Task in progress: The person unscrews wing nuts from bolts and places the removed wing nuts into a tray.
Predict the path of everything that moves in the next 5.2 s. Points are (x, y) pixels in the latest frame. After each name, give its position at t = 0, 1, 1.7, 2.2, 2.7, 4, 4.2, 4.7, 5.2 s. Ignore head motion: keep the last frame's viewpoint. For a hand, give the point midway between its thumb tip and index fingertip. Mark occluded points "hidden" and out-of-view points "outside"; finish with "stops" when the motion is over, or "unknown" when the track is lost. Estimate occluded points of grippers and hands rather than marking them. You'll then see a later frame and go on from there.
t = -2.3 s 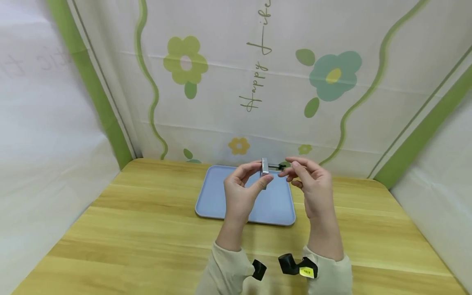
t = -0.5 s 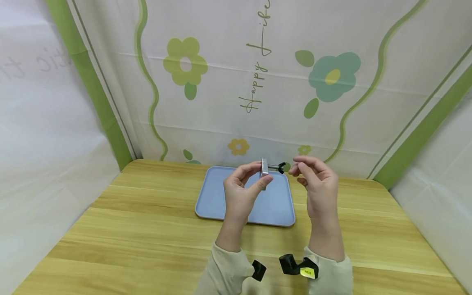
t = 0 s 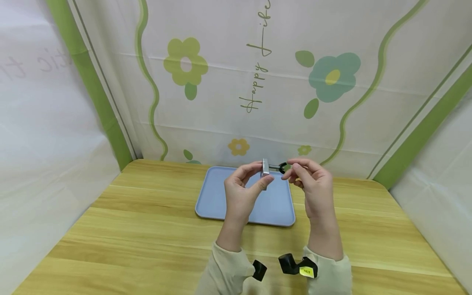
right hand: (291, 163) (284, 166) (292, 161) (289, 164) (286, 164) (302, 161) (295, 163) (288, 165) (286, 166)

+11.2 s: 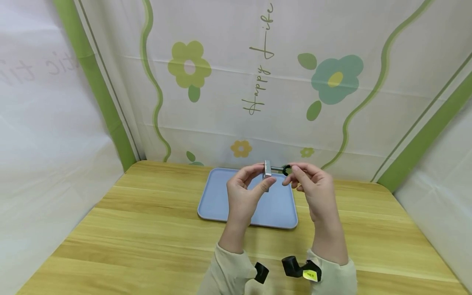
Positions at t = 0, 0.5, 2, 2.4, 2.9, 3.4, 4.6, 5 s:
right hand: (290, 167) (288, 167) (300, 162) (289, 167) (286, 167) (286, 168) (291, 166) (286, 168)

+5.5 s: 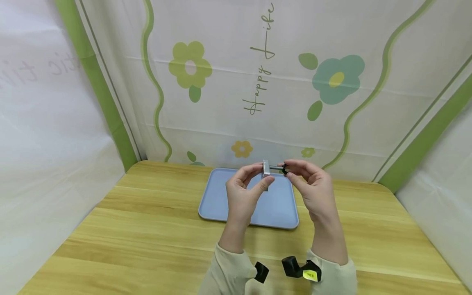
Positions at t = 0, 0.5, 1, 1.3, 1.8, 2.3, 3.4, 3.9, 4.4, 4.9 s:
right hand: (286, 168) (295, 163) (294, 165) (292, 166) (287, 168) stops

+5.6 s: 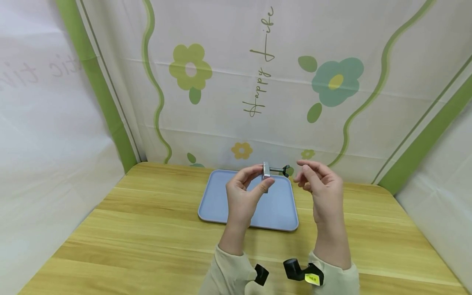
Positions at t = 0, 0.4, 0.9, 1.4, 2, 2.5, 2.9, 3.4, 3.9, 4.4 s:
right hand: (300, 165) (291, 166) (287, 168) (286, 169) (286, 170) (286, 170) (302, 163) (292, 167) (288, 169) (287, 168)

